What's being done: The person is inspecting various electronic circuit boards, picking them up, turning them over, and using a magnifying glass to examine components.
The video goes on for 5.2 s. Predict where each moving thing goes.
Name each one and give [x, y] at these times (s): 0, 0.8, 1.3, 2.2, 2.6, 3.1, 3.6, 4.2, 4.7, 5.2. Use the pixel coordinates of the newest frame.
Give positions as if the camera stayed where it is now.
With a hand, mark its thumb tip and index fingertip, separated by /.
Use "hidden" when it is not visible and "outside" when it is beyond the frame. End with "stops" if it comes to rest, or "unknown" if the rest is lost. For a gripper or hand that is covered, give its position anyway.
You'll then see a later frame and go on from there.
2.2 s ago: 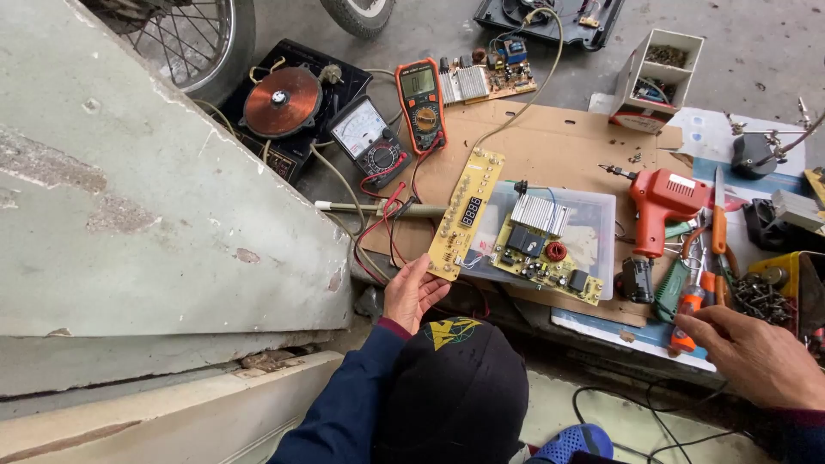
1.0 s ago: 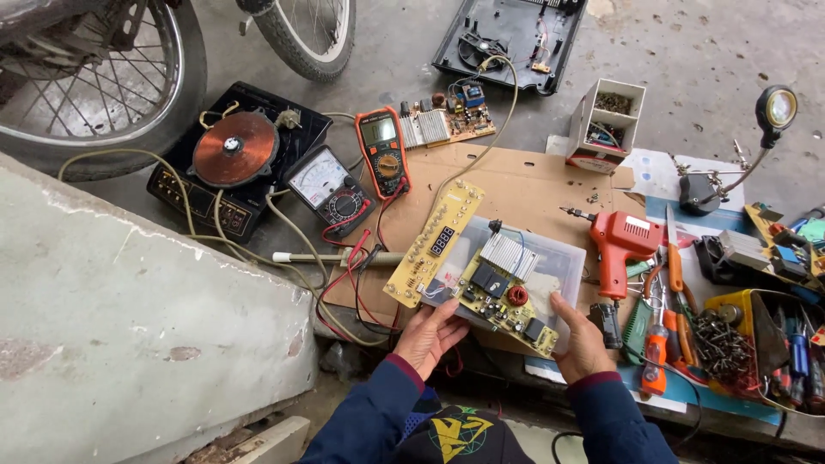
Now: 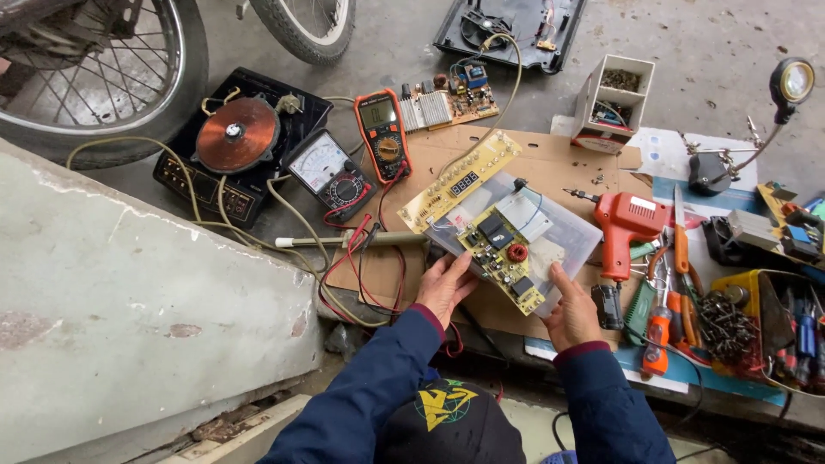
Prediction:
yellow circuit board with heatsink: [508, 247] [516, 229] [510, 240] stops
blue solder spool: hidden [403, 309] [403, 309] [403, 309] [403, 309] [403, 309] [415, 276] [382, 268] stops
left hand: [473, 252]/[459, 252] [425, 320]/[426, 309] [427, 312]/[431, 299] [388, 309]/[375, 306] [336, 257]/[341, 263] [366, 336]/[349, 307] [427, 271]/[414, 266] [396, 274]/[389, 257] [427, 284]/[424, 284] [421, 275]/[419, 274]
right hand: [552, 264]/[554, 267] [561, 286]/[577, 278] [560, 334]/[558, 365] [724, 395]/[726, 352] [720, 407]/[716, 364] [745, 421]/[742, 380] [719, 437]/[717, 388] [725, 427]/[720, 381] [711, 424]/[712, 383] [712, 428]/[710, 386]

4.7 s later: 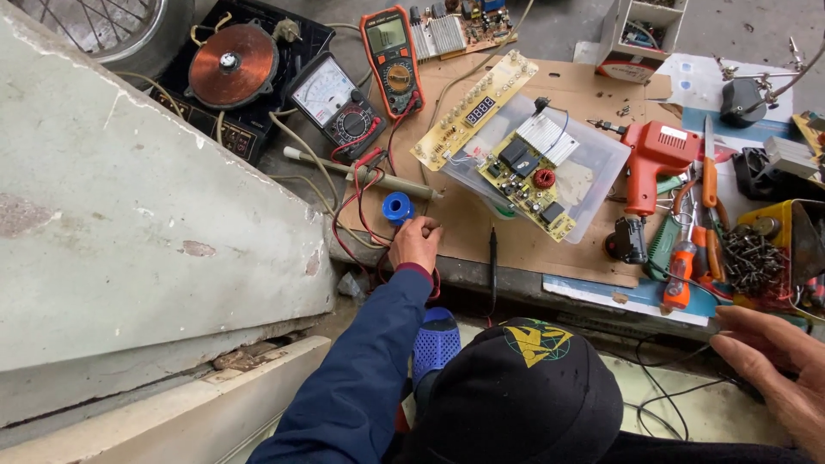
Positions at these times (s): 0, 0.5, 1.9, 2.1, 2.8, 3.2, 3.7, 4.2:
black cylindrical capacitor: [628, 240] [628, 240] [628, 240] [628, 240] [628, 240] [628, 240] [628, 240] [620, 217]
left hand: [439, 230]/[436, 231] [433, 222]/[430, 222] [630, 208]/[637, 198] [623, 255]/[610, 249] [615, 268]/[611, 266] [602, 263]/[605, 262] [537, 292]/[534, 283] [511, 295]/[513, 289]
right hand: [722, 347]/[724, 312] [724, 350]/[723, 314] outside [735, 283]/[713, 264] [615, 283]/[603, 281] [617, 278]/[606, 278] [607, 261]/[599, 262] [615, 243]/[608, 236]

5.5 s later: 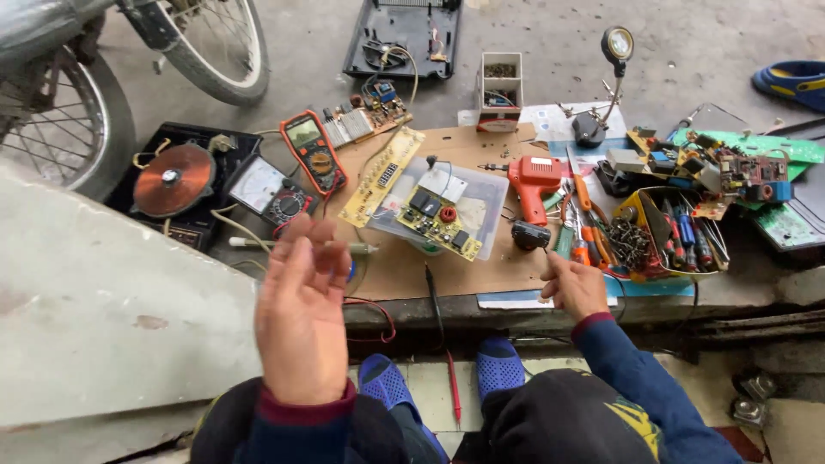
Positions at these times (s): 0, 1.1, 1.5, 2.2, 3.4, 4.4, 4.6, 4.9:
long yellow display board: [383, 175] [388, 176] [390, 185] [389, 186] [370, 185] [379, 181] [396, 148] [425, 123]
yellow circuit board with heatsink: [438, 210] [438, 210] [438, 210] [447, 199] [438, 192] [451, 180] [466, 159] [468, 140]
left hand: [300, 250]/[305, 222] [362, 208]/[351, 205] [362, 213]/[364, 213] [368, 209]/[370, 213] [367, 219]/[364, 214] [369, 194]/[367, 189] [385, 156]/[385, 157] [408, 144]/[400, 133]
right hand: [553, 254]/[545, 278] [461, 190]/[470, 198] [457, 185]/[475, 179] [473, 184]/[483, 185] [481, 206]/[484, 209] [498, 199]/[494, 201] [509, 178]/[507, 183] [506, 155]/[505, 159]

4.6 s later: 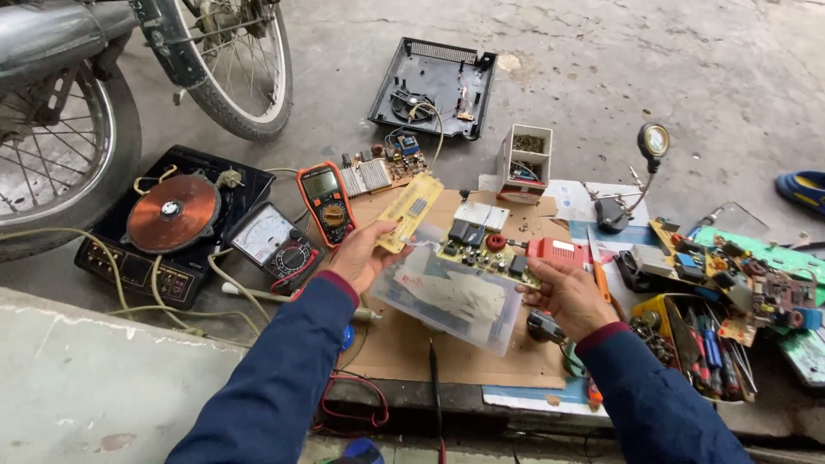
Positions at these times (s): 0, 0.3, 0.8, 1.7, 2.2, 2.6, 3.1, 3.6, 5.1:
long yellow display board: [407, 213] [438, 175] [433, 186] [453, 181] stops
yellow circuit board with heatsink: [486, 241] [488, 213] [481, 214] [505, 200] stops
dark red circuit board: [780, 251] [780, 251] [780, 251] [780, 251] [780, 251] [780, 251] [775, 271] outside [426, 386]
left hand: [395, 222]/[394, 217] [418, 200]/[410, 185] [414, 216]/[417, 208] [384, 192]/[377, 187] [441, 158]/[448, 189] [406, 267]/[413, 225] [368, 327]/[372, 288] [450, 318]/[446, 284] [405, 399]/[406, 384]
right hand: [530, 264]/[526, 266] [526, 231]/[523, 233] [520, 225]/[516, 228] [627, 301]/[606, 296] [677, 331]/[670, 316] [775, 324]/[773, 315] [777, 281]/[766, 296] outside [488, 415]/[484, 374]

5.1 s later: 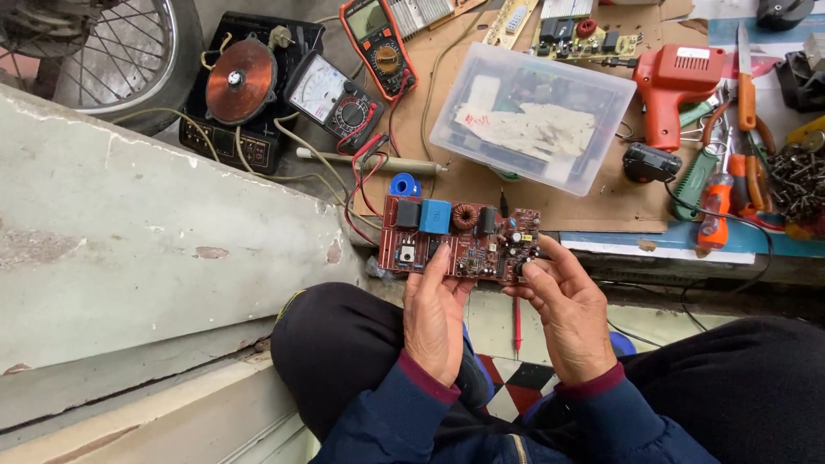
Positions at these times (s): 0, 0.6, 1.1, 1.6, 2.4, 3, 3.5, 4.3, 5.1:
right hand: [532, 273]/[534, 238] [524, 279]/[530, 245] [524, 279]/[527, 248] [517, 281]/[521, 252] [546, 268]/[525, 246] [537, 266]/[519, 246] [550, 263]/[520, 251] [552, 262]/[521, 252] [560, 258]/[519, 254]

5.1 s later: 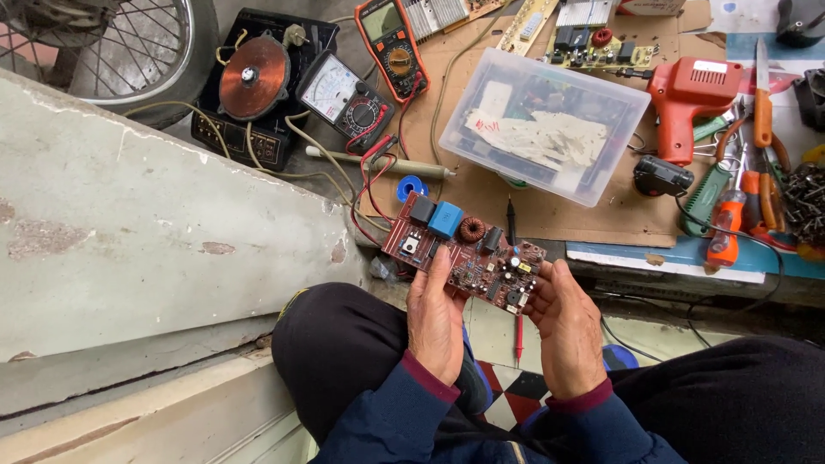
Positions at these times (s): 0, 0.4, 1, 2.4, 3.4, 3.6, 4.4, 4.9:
dark red circuit board: [463, 253] [461, 247] [459, 253] [452, 249] [442, 244] [442, 241] [448, 234] [448, 234]
left hand: [439, 258]/[449, 245] [437, 256]/[447, 244] [431, 258]/[446, 237] [429, 261]/[443, 243] [423, 257]/[439, 233] [448, 231]/[411, 228] [443, 255]/[445, 232] [441, 256]/[443, 233]
right hand: [565, 267]/[524, 261] [567, 265]/[533, 257] [551, 270]/[537, 260] [532, 282]/[521, 266] [514, 290]/[504, 280] [506, 289]/[503, 281] [500, 291]/[499, 289] [498, 292]/[498, 290]

